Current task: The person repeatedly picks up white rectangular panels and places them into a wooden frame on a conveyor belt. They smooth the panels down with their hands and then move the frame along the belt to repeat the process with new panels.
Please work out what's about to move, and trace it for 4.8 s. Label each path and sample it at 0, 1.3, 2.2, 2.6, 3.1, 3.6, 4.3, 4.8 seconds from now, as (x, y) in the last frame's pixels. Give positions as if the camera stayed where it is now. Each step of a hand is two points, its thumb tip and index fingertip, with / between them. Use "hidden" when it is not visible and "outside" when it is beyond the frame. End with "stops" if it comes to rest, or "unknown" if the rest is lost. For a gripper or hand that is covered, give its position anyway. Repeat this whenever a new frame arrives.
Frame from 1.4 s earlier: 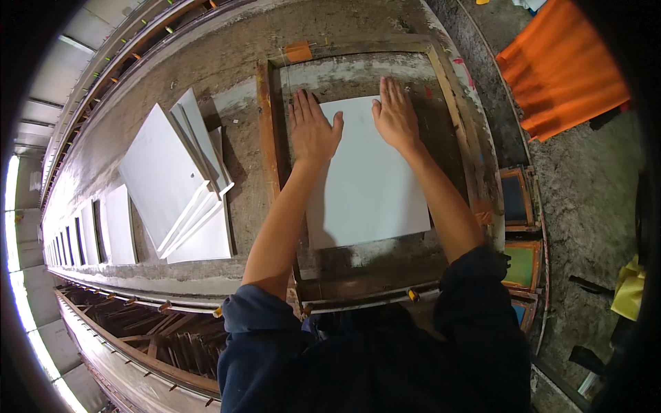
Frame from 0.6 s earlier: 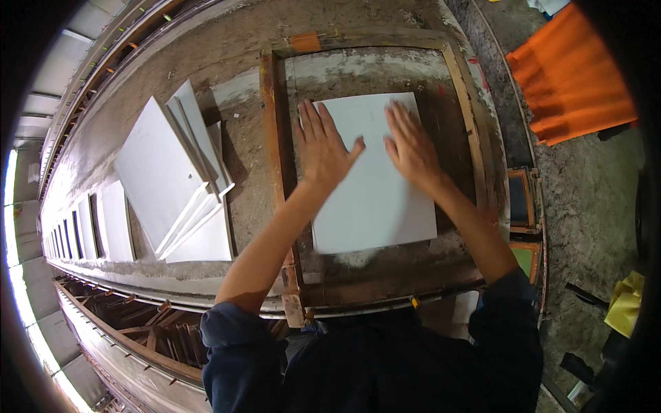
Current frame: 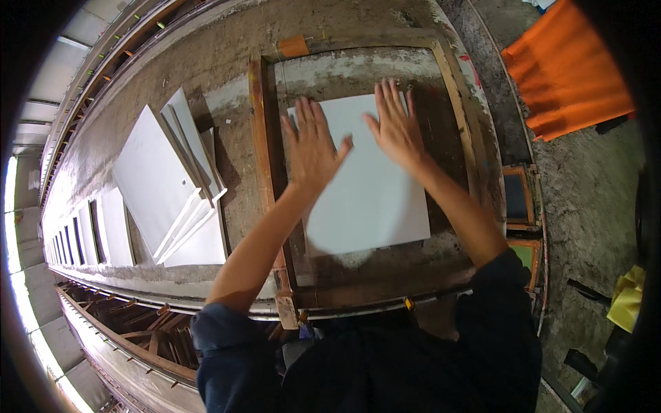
wooden frame: (367, 165) (420, 122) (501, 78) (454, 32) outside outside outside outside
left hand: (350, 145)/(317, 109) (291, 154)/(256, 109) (464, 129)/(428, 87) (440, 101)/(397, 71) (426, 15)/outside outside outside (461, 17)/(484, 42)
right hand: (366, 120)/(379, 89) (525, 169)/(527, 147) (553, 92)/(553, 70) (510, 33)/(502, 12) outside outside outside outside

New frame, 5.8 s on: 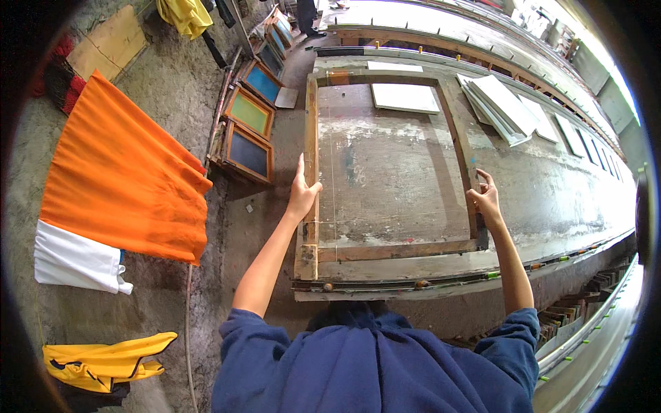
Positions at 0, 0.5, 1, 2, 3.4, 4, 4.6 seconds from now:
wooden frame: (390, 163) (385, 178) (388, 182) (391, 189) stops
white panel with corner hole: (504, 104) (504, 104) (504, 104) (504, 104) (456, 113) (393, 171) (383, 182)
left hand: (319, 184)/(300, 152) (316, 196)/(300, 166) (324, 198)/(308, 170) (437, 164)/(421, 131) (401, 118)/(386, 114) (327, 199)/(309, 181) (343, 205)/(339, 198)
right hand: (470, 194)/(477, 171) (447, 194)/(465, 168) (459, 194)/(471, 168) (512, 179)/(514, 169) (526, 130)/(513, 115) (438, 125)/(437, 115) (413, 135)/(411, 126)

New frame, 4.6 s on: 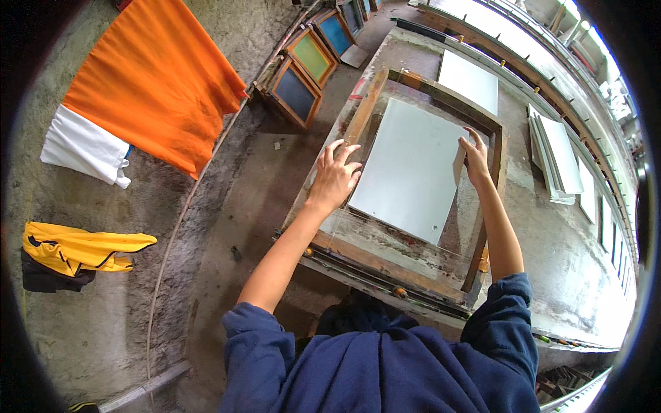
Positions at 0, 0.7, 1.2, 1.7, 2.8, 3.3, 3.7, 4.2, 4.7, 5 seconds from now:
wooden frame: (411, 184) (411, 184) (411, 184) (411, 184) (411, 184) (411, 184) (411, 184) (414, 175) (476, 177) (479, 190)
left hand: (358, 176)/(357, 168) (357, 184)/(356, 175) (355, 183)/(357, 179) (357, 184)/(353, 176) (405, 130)/(394, 103) (398, 195)/(400, 161) (405, 219)/(411, 181) (342, 153)/(342, 117) (404, 137)/(421, 110) (406, 164)/(418, 143)
right hand: (459, 138)/(460, 128) (450, 148)/(452, 137) (446, 145)/(451, 132) (444, 146)/(452, 134) (420, 130)/(428, 116) (419, 194)/(430, 170) (410, 214)/(418, 186) (476, 216)/(497, 188) (523, 222)/(545, 199) (521, 228)/(538, 204)

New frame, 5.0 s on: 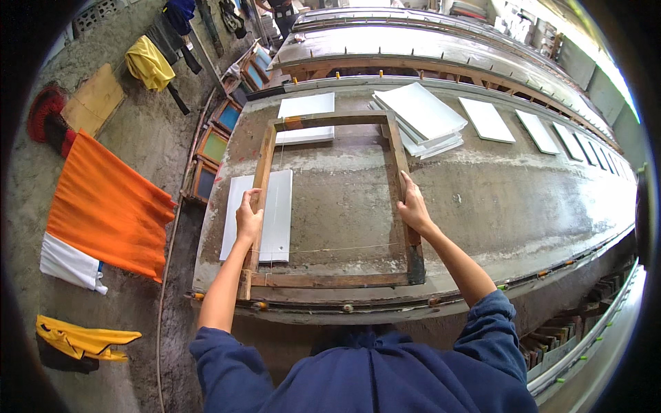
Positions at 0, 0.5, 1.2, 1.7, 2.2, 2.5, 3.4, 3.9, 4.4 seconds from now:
stack of white panels: (419, 118) (419, 118) (414, 121) (421, 114) (441, 114) (478, 112) (235, 146) (235, 194) (224, 198)
plain white panel: (420, 110) (420, 110) (417, 113) (423, 106) (442, 107) (480, 104) (232, 141) (227, 191) (218, 192)
left hand: (259, 209)/(257, 191) (332, 180)/(328, 163) (424, 147)/(411, 158) (423, 143)/(419, 152) (441, 151)/(439, 151) (472, 148)/(465, 148) (189, 184)/(182, 191) (210, 232)/(208, 233) (218, 217)/(210, 201)
right hand: (402, 202)/(406, 170) (411, 191)/(424, 171) (437, 132)/(452, 154) (433, 124)/(451, 141) (457, 126)/(478, 133) (493, 126)/(513, 139) (286, 127)/(300, 116) (259, 162)/(264, 149) (276, 179)/(279, 157)

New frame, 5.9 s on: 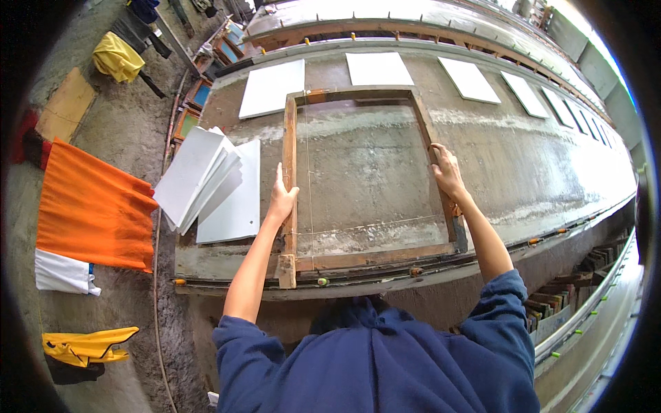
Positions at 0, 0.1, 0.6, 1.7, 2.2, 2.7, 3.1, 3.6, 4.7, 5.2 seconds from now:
wooden frame: (367, 173) (372, 175) (385, 176) (380, 173) stops
plain white panel: (188, 176) (188, 176) (188, 176) (188, 170) (241, 128) (382, 147) (374, 174) (376, 178) (371, 178) (371, 177)
left hand: (296, 186)/(277, 160) (303, 187)/(284, 161) (315, 191)/(296, 161) (192, 209)/(179, 200) (196, 164)/(194, 154) (319, 174)/(315, 158) (326, 182)/(323, 167) (332, 188)/(326, 180) (328, 189)/(327, 184) (331, 199)/(327, 186)
right hand: (436, 165)/(434, 142) (442, 167)/(440, 147) (454, 172)/(448, 146) (225, 128)/(232, 107) (304, 69)/(320, 49) (415, 105)/(420, 94) (396, 128)/(402, 118) (399, 137)/(404, 125) (392, 137)/(399, 123) (378, 154)/(385, 136)

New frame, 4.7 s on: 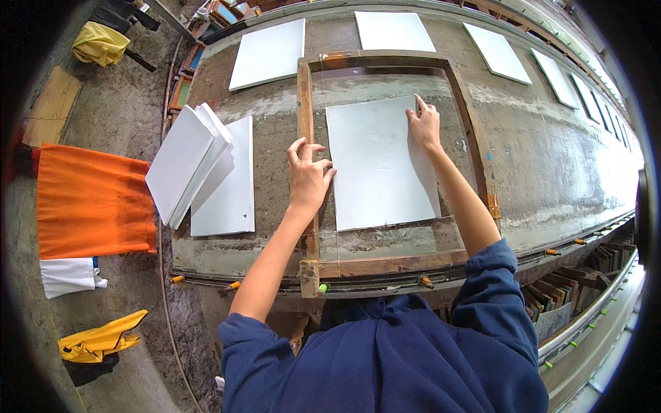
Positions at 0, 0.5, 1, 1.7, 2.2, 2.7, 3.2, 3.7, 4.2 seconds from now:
wooden frame: (393, 160) (393, 160) (393, 160) (393, 160) (393, 160) (396, 161) (485, 136) (509, 148) (517, 164)
left hand: (331, 174)/(330, 167) (334, 185)/(330, 169) (372, 139)/(352, 109) (370, 140)/(338, 118) (400, 210)/(389, 170) (315, 181)/(293, 140) (402, 136)/(401, 86) (451, 150)/(455, 122) (462, 169)/(469, 149)
right hand: (406, 110)/(415, 94) (389, 132)/(398, 111) (379, 141)/(376, 116) (407, 140)/(419, 120) (397, 189)/(399, 161) (473, 167)/(480, 130) (541, 143)/(547, 113) (545, 157)/(547, 136) (552, 170)/(552, 152)

